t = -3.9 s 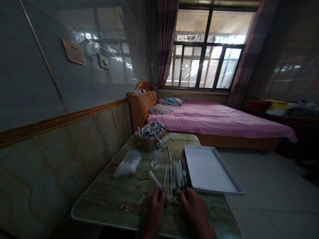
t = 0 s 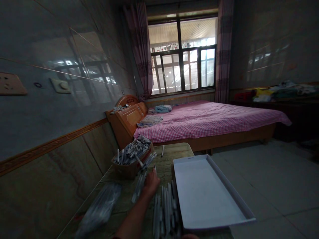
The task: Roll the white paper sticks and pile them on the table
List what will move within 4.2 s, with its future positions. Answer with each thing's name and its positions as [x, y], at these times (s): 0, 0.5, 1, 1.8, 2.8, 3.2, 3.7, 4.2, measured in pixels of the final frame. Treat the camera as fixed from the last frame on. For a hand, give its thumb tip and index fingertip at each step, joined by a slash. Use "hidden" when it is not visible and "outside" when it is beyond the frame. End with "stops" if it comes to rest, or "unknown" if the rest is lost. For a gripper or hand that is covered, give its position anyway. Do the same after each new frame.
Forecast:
white paper stick: [155, 171] [146, 204] outside outside outside outside outside outside
left hand: [158, 180]/[158, 174] [151, 210]/[151, 203] outside [122, 234]/[127, 236] outside outside outside outside

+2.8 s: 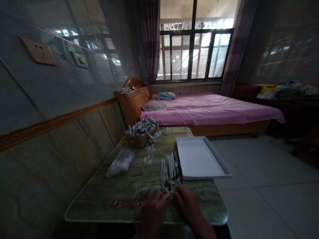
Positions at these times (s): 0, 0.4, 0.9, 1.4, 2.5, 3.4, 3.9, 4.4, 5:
white paper stick: [167, 195] [168, 192] [168, 193] [169, 193] [169, 194] [168, 193] [168, 195] [168, 193] [191, 182]
left hand: [169, 200]/[171, 199] [166, 198]/[169, 195] [166, 195]/[168, 196] [164, 198]/[167, 195] [164, 196]/[167, 195] [164, 196]/[168, 193] [165, 197]/[169, 195] [159, 194]/[164, 193] [144, 181]/[146, 180]
right hand: [175, 191]/[175, 199] [175, 192]/[176, 200] [175, 193]/[172, 196] [175, 194]/[174, 198] [175, 195]/[174, 195] [178, 194]/[175, 191] [176, 196]/[173, 196] [181, 196]/[182, 201] [192, 184]/[196, 191]

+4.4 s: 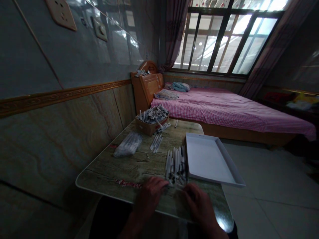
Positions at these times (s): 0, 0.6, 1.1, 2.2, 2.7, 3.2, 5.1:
white paper stick: [172, 185] [198, 181] [179, 173] hidden hidden hidden hidden
white paper stick: hidden hidden hidden hidden hidden [151, 150] [167, 167]
left hand: [163, 184]/[168, 184] [149, 167]/[151, 167] [164, 167]/[164, 162] [156, 152]/[157, 151] [154, 149]/[153, 147] [155, 154]/[155, 156] unknown
right hand: [185, 192]/[185, 197] [199, 183]/[202, 191] [182, 179]/[183, 186] unknown

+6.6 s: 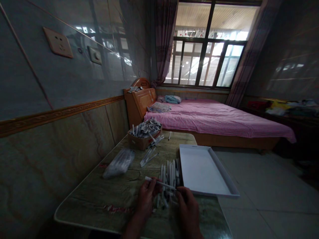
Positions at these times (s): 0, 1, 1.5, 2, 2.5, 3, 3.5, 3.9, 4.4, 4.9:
white paper stick: [160, 183] [159, 183] [152, 182] [150, 179] [147, 182] [169, 192] [170, 196] [166, 201] [161, 208] hidden
left hand: [156, 179]/[156, 181] [155, 178]/[155, 180] [147, 176]/[147, 178] [146, 174]/[146, 177] [147, 177]/[150, 176] [171, 196]/[173, 200] [172, 198]/[171, 208] [168, 203]/[167, 215] [157, 211]/[156, 218] [143, 229]/[138, 238]
right hand: [179, 193]/[177, 191] [175, 193]/[173, 193] [184, 202]/[183, 206] [185, 201]/[184, 209] [181, 199]/[181, 208] [172, 182]/[171, 189] [171, 187]/[173, 200] [168, 190]/[171, 204] [160, 208]/[162, 233] [176, 234]/outside

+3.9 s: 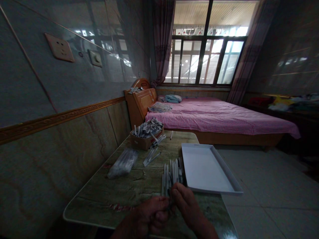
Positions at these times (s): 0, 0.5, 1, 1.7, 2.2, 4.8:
white paper stick: [170, 199] [166, 206] hidden hidden hidden hidden
left hand: [172, 201]/[172, 213] [161, 209]/[161, 215] [149, 226]/[144, 235] [157, 187]/[154, 178] [178, 207]/[169, 184] [148, 163]/[149, 164]
right hand: [172, 189]/[175, 201] [164, 206]/[167, 230] [181, 231]/outside [168, 187]/[167, 187] [192, 196]/[188, 192] [164, 217]/[159, 207]

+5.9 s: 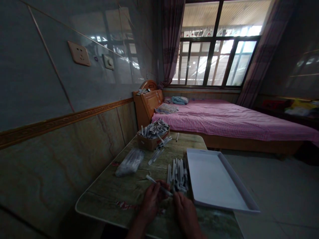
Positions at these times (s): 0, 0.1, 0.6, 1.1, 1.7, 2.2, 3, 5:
white paper stick: [159, 186] [160, 186] [159, 186] [159, 186] [159, 186] [158, 186] [159, 185] [172, 191]
left hand: [161, 183]/[163, 184] [161, 183]/[163, 184] [159, 183]/[161, 184] [160, 183]/[161, 184] [160, 183]/[161, 184] [159, 180]/[159, 183] [162, 183]/[161, 184] [172, 193]/[173, 200]
right hand: [174, 192]/[172, 204] [174, 191]/[172, 204] [173, 196]/[171, 200] [173, 194]/[171, 199] [174, 194]/[172, 198] [175, 197]/[174, 198] [174, 194]/[172, 196] [176, 178]/[173, 188]

